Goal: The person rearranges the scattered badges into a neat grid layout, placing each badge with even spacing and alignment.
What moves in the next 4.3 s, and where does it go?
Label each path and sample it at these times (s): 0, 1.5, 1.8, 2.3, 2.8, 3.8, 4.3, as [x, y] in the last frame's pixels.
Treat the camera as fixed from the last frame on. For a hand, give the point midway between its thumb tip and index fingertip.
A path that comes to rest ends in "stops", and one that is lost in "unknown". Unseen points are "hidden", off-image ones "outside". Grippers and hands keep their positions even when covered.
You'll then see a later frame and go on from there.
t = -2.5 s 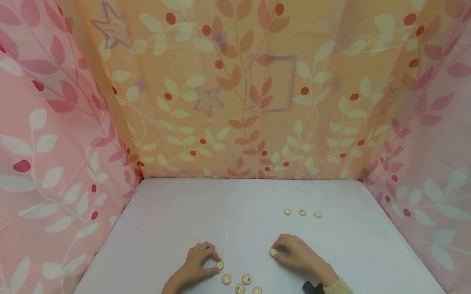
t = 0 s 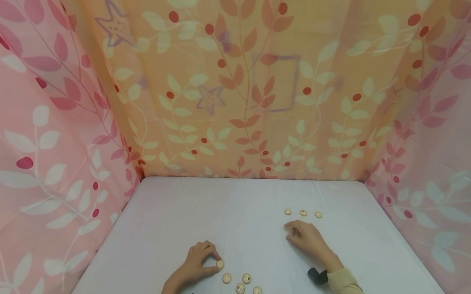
round cream badge: [258, 290] [258, 290] [258, 290] [258, 290] [257, 291] [259, 290] [266, 283]
right hand: [286, 234] [260, 269] [257, 276] [255, 289] outside outside [264, 286]

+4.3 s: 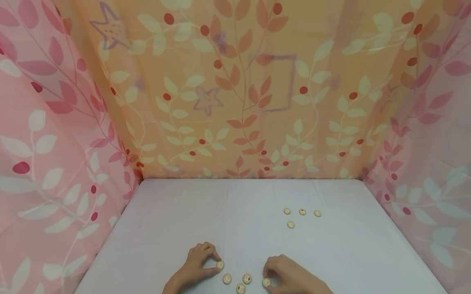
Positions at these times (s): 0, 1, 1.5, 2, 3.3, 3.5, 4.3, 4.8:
round cream badge: [266, 283] [280, 267] [287, 259] [295, 249] [308, 226] stops
right hand: [264, 286] [278, 271] [285, 263] [294, 252] [308, 228] [308, 227] [300, 231] [281, 239]

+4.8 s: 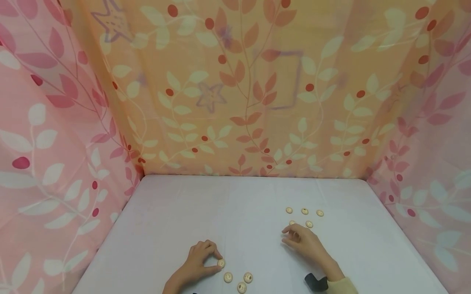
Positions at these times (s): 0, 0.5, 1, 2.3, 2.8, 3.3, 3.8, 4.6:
round cream badge with dark mark: [248, 278] [248, 278] [248, 278] [248, 278] [249, 278] [261, 262] [282, 242] [312, 227]
right hand: [283, 239] [264, 251] [250, 268] [245, 283] [247, 282] [259, 266] [280, 246] [311, 229]

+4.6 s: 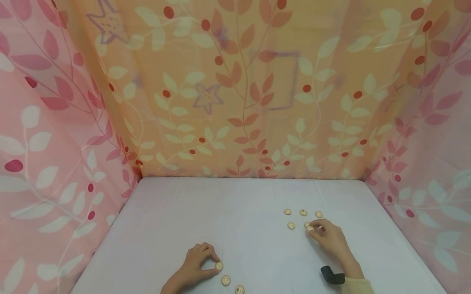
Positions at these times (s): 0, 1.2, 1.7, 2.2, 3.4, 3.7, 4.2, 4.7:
round cream badge with dark mark: [311, 229] [324, 228] stops
round cream badge with dark spot: [239, 290] [239, 290] [239, 290] [239, 290] [240, 291] [240, 291] [241, 293] [257, 272]
right hand: [310, 230] [322, 227] [310, 233] [280, 248] outside outside outside [255, 277]

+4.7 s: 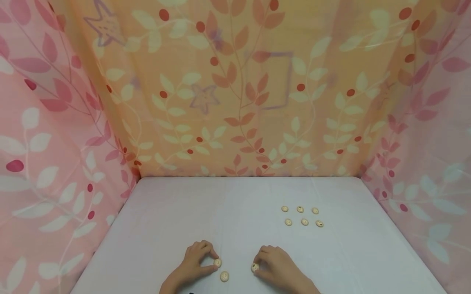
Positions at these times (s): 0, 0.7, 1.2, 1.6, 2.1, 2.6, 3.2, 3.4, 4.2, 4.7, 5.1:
round cream badge with dark spot: [255, 267] [282, 246] [287, 243] [292, 238] stops
right hand: [253, 272] [281, 249] [286, 246] [291, 241] [292, 239] [284, 239] [254, 255] [247, 260] [220, 289] [222, 287] [223, 287]

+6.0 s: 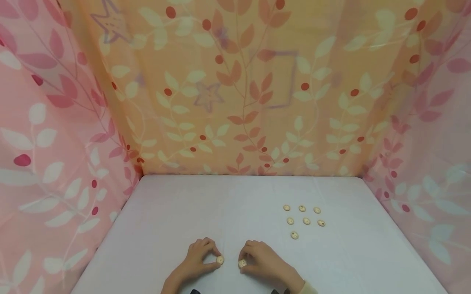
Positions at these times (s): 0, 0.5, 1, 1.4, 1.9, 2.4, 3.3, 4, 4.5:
round cream badge: [242, 263] [263, 249] [286, 241] [302, 237] [322, 238] [327, 237] stops
round cream badge: [220, 260] [220, 259] [220, 259] [220, 259] [220, 260] [220, 259] [238, 247] [261, 240] [277, 237]
left hand: [219, 262] [219, 263] [219, 262] [219, 263] [219, 263] [219, 262] [237, 250] [261, 243] [277, 240]
right hand: [239, 268] [260, 253] [283, 244] [300, 240] [320, 239] [324, 238] stops

